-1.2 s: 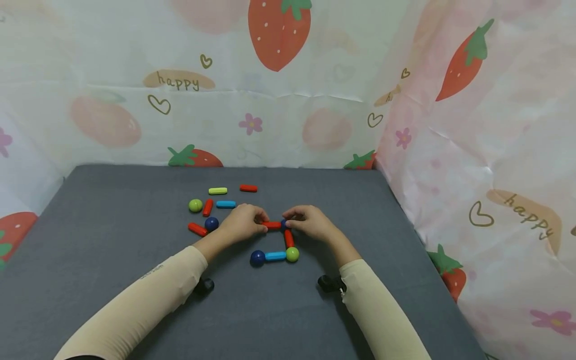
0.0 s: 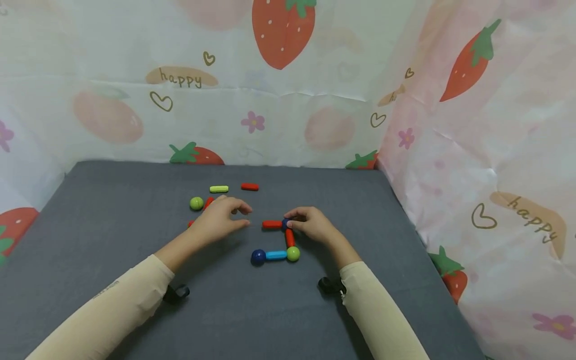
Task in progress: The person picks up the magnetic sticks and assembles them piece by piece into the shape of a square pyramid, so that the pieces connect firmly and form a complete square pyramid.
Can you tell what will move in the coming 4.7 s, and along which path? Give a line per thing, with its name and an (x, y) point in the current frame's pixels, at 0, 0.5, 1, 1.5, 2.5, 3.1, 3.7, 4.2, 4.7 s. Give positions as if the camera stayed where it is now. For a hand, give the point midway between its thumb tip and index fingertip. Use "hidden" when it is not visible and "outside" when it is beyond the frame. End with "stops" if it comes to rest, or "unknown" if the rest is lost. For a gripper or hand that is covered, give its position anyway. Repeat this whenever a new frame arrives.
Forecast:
dark blue magnetic ball: (213, 221) (213, 221) (213, 222) (212, 222) (228, 215) (246, 219) (255, 227) stops
left hand: (250, 215) (229, 214) (218, 217) (217, 218) (231, 214) (248, 216) (257, 223) stops

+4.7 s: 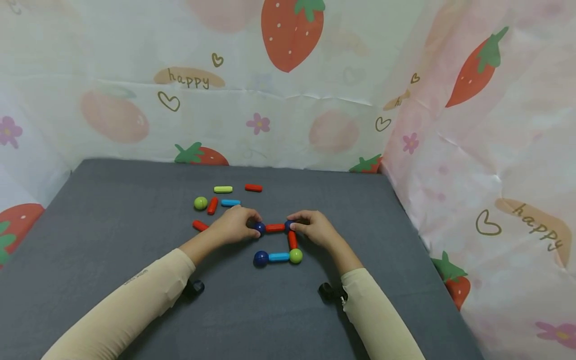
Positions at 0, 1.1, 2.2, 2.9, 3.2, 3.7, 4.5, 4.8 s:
red magnetic stick: (201, 226) hidden (203, 227) (205, 228) (210, 223) (222, 224) (235, 235) (242, 237)
left hand: (260, 225) (235, 220) (208, 222) (211, 227) (215, 224) (226, 224) (238, 230) (244, 231)

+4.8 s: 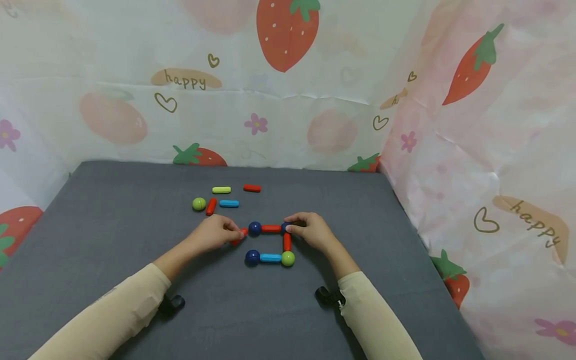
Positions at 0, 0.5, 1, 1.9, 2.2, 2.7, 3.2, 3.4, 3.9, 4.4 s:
red magnetic stick: (239, 237) (243, 239) (248, 239) (254, 243) (254, 243) (254, 243) (251, 242) stops
left hand: (242, 232) (245, 233) (249, 234) (253, 240) (253, 239) stops

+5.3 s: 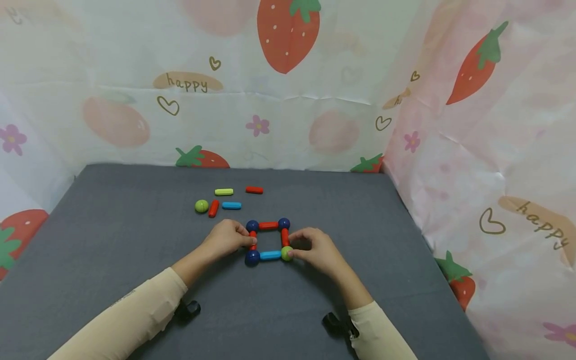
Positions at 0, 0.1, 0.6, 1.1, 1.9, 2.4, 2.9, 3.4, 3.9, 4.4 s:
red magnetic stick: (214, 209) (214, 209) (214, 209) (214, 209) (214, 209) (216, 206) (216, 206) (216, 204) (218, 199) (222, 189)
left hand: (252, 238) (252, 238) (250, 238) (241, 219) (222, 198) (220, 202) (220, 205) (219, 205) (220, 201) (225, 191)

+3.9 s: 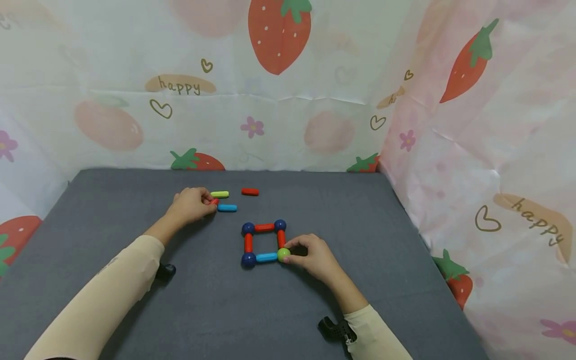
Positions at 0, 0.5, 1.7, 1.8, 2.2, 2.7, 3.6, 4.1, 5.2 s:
dark blue magnetic ball: (248, 229) (248, 229) (248, 229) (248, 229) (248, 229) (248, 229) (248, 229) (248, 231) (241, 248)
red magnetic stick: (248, 243) (248, 243) (248, 243) (248, 243) hidden hidden hidden hidden (257, 254)
red magnetic stick: (212, 202) (216, 191) (247, 238) (247, 241) (249, 246) (248, 246) (248, 248) (248, 250) (274, 250)
left hand: (216, 204) (220, 193) (247, 234) (248, 236) (249, 244) (248, 244) (247, 222) (247, 226) (243, 243)
right hand: (281, 249) (281, 249) (281, 248) (281, 248) (281, 249) (281, 249) (281, 248) (281, 248) (278, 223)

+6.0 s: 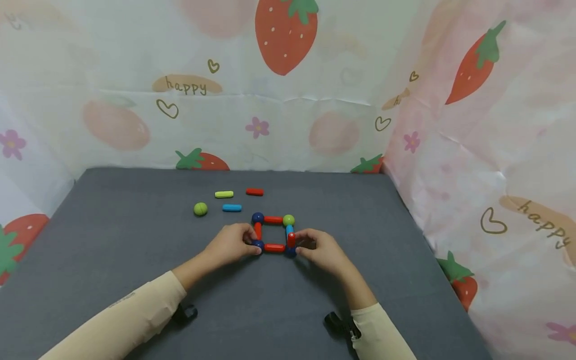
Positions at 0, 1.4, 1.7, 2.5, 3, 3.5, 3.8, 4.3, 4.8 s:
light blue magnetic stick: (232, 208) (232, 208) (232, 208) (232, 208) (234, 208) (233, 208) (233, 208) (236, 200) (243, 203)
left hand: (258, 242) (255, 240) (250, 226) (240, 203) (239, 204) (238, 206) (238, 207) (241, 201) (246, 204)

